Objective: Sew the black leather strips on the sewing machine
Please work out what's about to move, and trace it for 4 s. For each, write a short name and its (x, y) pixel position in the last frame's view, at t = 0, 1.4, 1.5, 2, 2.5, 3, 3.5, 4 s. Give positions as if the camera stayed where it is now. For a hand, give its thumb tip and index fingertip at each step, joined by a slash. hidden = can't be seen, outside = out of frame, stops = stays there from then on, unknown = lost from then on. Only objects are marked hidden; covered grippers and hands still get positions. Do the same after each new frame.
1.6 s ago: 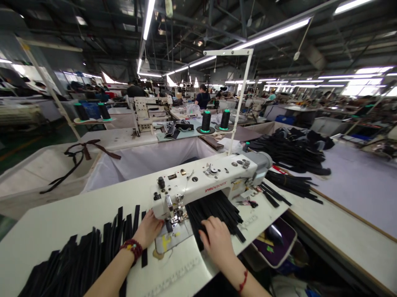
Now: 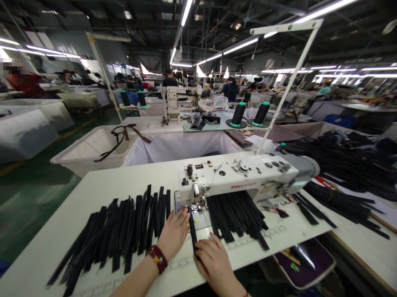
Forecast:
black leather strip: (193, 232) (192, 215) (191, 212) (190, 209) (179, 207) (193, 245) (193, 226) (193, 230)
left hand: (185, 225)/(191, 215) (186, 221)/(189, 211) (186, 220)/(189, 210) (184, 207)/(188, 206) (160, 206)/(159, 212) (180, 234)/(183, 225) (186, 227)/(190, 215) (187, 231)/(191, 218)
right hand: (197, 255)/(195, 256) (195, 233)/(190, 227) (195, 230)/(190, 224) (191, 220)/(189, 217) (191, 230)/(188, 223) (197, 262)/(190, 254) (199, 245)/(191, 236) (202, 255)/(193, 242)

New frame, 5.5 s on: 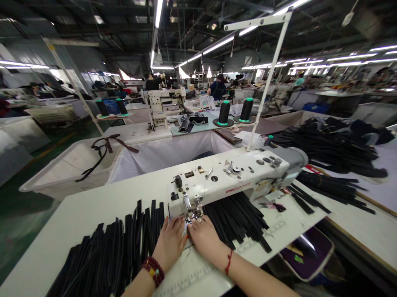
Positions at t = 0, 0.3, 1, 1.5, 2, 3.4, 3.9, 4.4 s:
black leather strip: (186, 223) (184, 214) (163, 217) stops
black leather strip: hidden hidden (221, 228) (213, 251) (193, 259) (192, 245) (192, 244) (189, 233)
left hand: (184, 235)/(187, 223) (181, 230)/(185, 221) (164, 241)/(173, 231) (178, 238)/(184, 227) (180, 255)/(188, 241) (184, 242)/(188, 229) (185, 245)/(189, 231) (182, 235)/(186, 223)
right hand: (192, 229)/(190, 231) (224, 245)/(219, 238) (229, 236)/(229, 240) (241, 276)/(232, 266) outside/(198, 294) (195, 272)/(194, 269) (197, 286)/(195, 269) (191, 263)/(189, 247)

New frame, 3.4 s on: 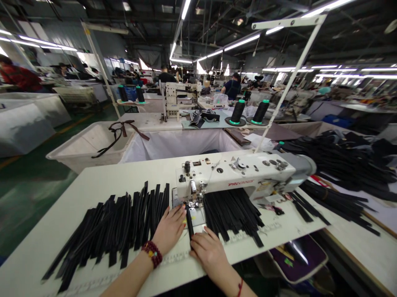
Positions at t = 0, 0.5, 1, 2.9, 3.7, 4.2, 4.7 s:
black leather strip: (190, 226) (190, 226) (189, 215) (176, 196) (189, 230) (190, 227) (191, 231)
left hand: (183, 223)/(188, 213) (183, 225)/(189, 215) (181, 217)/(186, 208) (169, 186)/(169, 188) (183, 231)/(188, 217) (185, 227)/(189, 214) (185, 234)/(189, 220)
right hand: (190, 248)/(190, 246) (191, 260)/(190, 246) (187, 241)/(187, 228) (196, 247)/(190, 244) (194, 250)/(189, 248) (194, 246)/(188, 244) (198, 265)/(192, 255)

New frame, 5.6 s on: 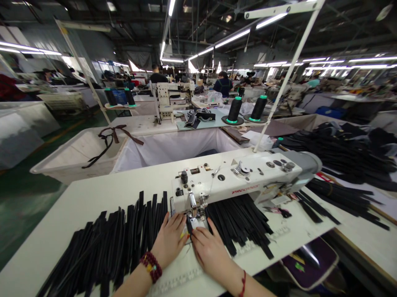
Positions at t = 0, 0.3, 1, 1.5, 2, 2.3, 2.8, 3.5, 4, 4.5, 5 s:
black leather strip: (189, 224) (188, 223) (186, 217) (170, 216) (170, 216) (170, 216) (170, 216) (170, 216) hidden hidden hidden
black leather strip: hidden hidden hidden (249, 221) (261, 227) (250, 242) (193, 246) (192, 239) (193, 242) (191, 231) (188, 222)
left hand: (186, 233)/(187, 219) (185, 232)/(188, 219) (180, 212)/(185, 212) (205, 269)/(213, 247) (233, 239)/(233, 216) (219, 249)/(221, 230) (183, 244)/(190, 230) (182, 235)/(189, 223) (186, 244)/(191, 231) (183, 233)/(189, 221) (183, 229)/(187, 219)
right hand: (195, 245)/(189, 239) (191, 231)/(187, 225) (265, 242)/(263, 232) (255, 227)/(253, 227) (283, 240)/(271, 235) (268, 265)/(260, 253) (204, 279)/(197, 273) (200, 264)/(194, 259) (203, 279)/(196, 270) (198, 255)/(192, 250) (193, 231)/(189, 230)

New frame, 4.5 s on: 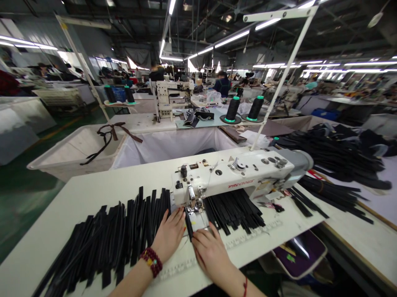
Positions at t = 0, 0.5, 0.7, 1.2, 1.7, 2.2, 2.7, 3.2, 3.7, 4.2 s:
black leather strip: (189, 224) (186, 216) (185, 213) (179, 205) (172, 197) (183, 243) (189, 234) (190, 232) (191, 240) (189, 228)
right hand: (195, 246)/(190, 242) (191, 225)/(187, 224) (190, 218)/(186, 216) (200, 252)/(191, 246) (203, 256)/(193, 251) (188, 274)/(179, 269) (197, 260)/(190, 255) (196, 259)/(189, 255) (198, 279)/(194, 267) (193, 257)/(191, 248)

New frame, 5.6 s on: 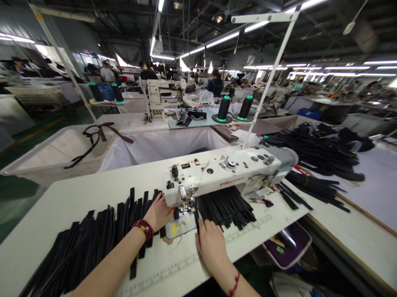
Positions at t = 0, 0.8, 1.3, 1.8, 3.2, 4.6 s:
black leather strip: (197, 218) (183, 235) (183, 233) (183, 235) (179, 217) (160, 201)
right hand: (201, 231)/(199, 221) (190, 259)/(184, 251) (184, 259)/(184, 248) (187, 262)/(185, 251) (183, 220)/(181, 220) (190, 256)/(184, 251)

